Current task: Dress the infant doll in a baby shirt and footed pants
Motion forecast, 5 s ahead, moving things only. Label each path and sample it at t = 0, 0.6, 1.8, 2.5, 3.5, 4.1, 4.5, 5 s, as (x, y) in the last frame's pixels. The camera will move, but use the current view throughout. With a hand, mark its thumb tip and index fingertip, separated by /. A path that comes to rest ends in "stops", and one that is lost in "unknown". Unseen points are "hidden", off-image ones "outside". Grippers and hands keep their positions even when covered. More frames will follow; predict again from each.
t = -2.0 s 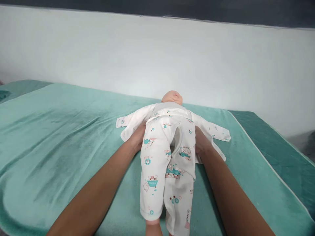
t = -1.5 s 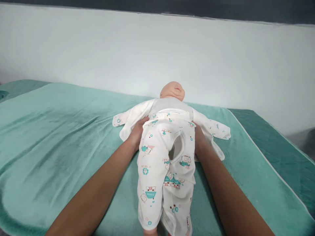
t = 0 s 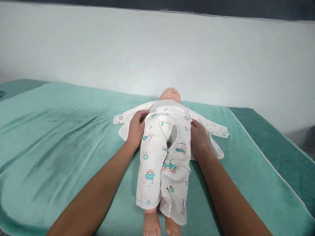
white printed baby pants: (165, 154) (166, 154) (164, 150) (166, 150) (165, 149) (164, 160) (162, 167) (162, 174)
left hand: (150, 118)/(150, 113) (151, 114)/(153, 109) (159, 105)/(157, 107) (153, 104)/(157, 103) (142, 128)/(148, 123) (142, 204)/(144, 202) (131, 220)/(132, 218) (129, 229)/(135, 218)
right hand: (184, 122)/(183, 118) (189, 120)/(189, 118) (177, 104)/(177, 108) (176, 102)/(175, 103) (189, 130)/(185, 121) (166, 206)/(163, 204) (153, 210)/(152, 219) (194, 230)/(184, 219)

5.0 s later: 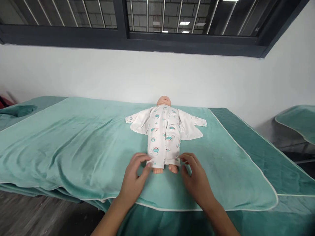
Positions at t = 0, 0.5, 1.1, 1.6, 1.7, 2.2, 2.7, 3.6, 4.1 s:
left hand: (149, 162)/(152, 160) (166, 162)/(170, 161) (165, 170)/(169, 169) (156, 136)/(154, 142) (151, 135)/(150, 141) (156, 134)/(157, 131) (157, 122)/(160, 120) (148, 168)/(153, 158) (155, 161)/(156, 163)
right hand: (183, 165)/(177, 159) (180, 162)/(178, 163) (186, 174)/(186, 179) (175, 115)/(174, 115) (171, 108)/(170, 107) (161, 107)/(165, 105) (158, 102)/(160, 103) (171, 137)/(167, 127) (159, 168)/(158, 162)

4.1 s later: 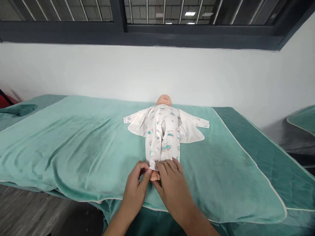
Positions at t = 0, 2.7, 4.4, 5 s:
white printed baby pants: (163, 138) (163, 142) (168, 156) (168, 156)
left hand: (150, 167)/(151, 169) (153, 134)/(154, 137) (137, 130)/(137, 133) (167, 132)/(169, 132)
right hand: (154, 175)/(153, 169) (173, 142)/(169, 139) (173, 139)/(168, 134) (158, 112)/(160, 110)

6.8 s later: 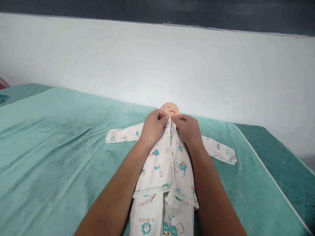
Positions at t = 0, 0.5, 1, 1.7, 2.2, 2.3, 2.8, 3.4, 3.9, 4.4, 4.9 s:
left hand: (168, 116)/(168, 118) (170, 119)/(170, 119) (173, 121)/(168, 118) (167, 128)/(168, 124) (168, 140)/(165, 141) (168, 137)/(165, 138) (172, 135)/(170, 138) (170, 138)/(170, 137) (172, 139)/(171, 138) (172, 140)/(169, 134) (167, 141)/(168, 133)
right hand: (173, 117)/(172, 122) (171, 121)/(171, 122) (170, 127)/(170, 125) (170, 135)/(173, 127) (176, 142)/(175, 146) (175, 139)/(175, 144) (173, 140)/(172, 135) (170, 144)/(176, 139) (170, 144)/(174, 138) (172, 148)/(167, 136) (172, 143)/(171, 136)

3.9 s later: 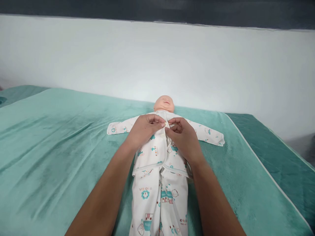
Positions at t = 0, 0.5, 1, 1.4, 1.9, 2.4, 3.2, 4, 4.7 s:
left hand: (166, 123)/(166, 123) (167, 123)/(164, 119) (162, 125)/(163, 119) (163, 125)/(163, 120) (162, 126)/(164, 120) (160, 127)/(157, 122) (162, 126)/(163, 120) (164, 139)/(161, 140) (163, 135)/(161, 136)
right hand: (166, 128)/(169, 123) (167, 132)/(162, 121) (167, 127)/(166, 121) (166, 128)/(167, 122) (165, 127)/(167, 126) (164, 127)/(166, 126) (165, 128)/(168, 126) (170, 146)/(169, 146) (170, 142)/(178, 149)

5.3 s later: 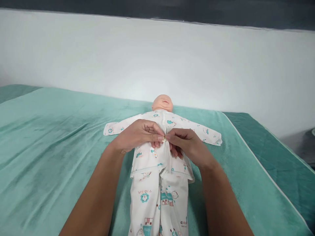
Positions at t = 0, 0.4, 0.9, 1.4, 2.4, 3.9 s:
white printed baby shirt: (162, 142) (163, 142) (163, 142) (163, 143) (162, 137) (161, 134)
left hand: (166, 138)/(164, 139) (167, 139)/(162, 139) (165, 139)/(164, 133) (154, 124)/(157, 127) (112, 128)/(112, 120) outside
right hand: (166, 133)/(171, 147) (167, 129)/(169, 138) (167, 127)/(168, 137) (186, 120)/(185, 127) (206, 137)/(206, 129) outside

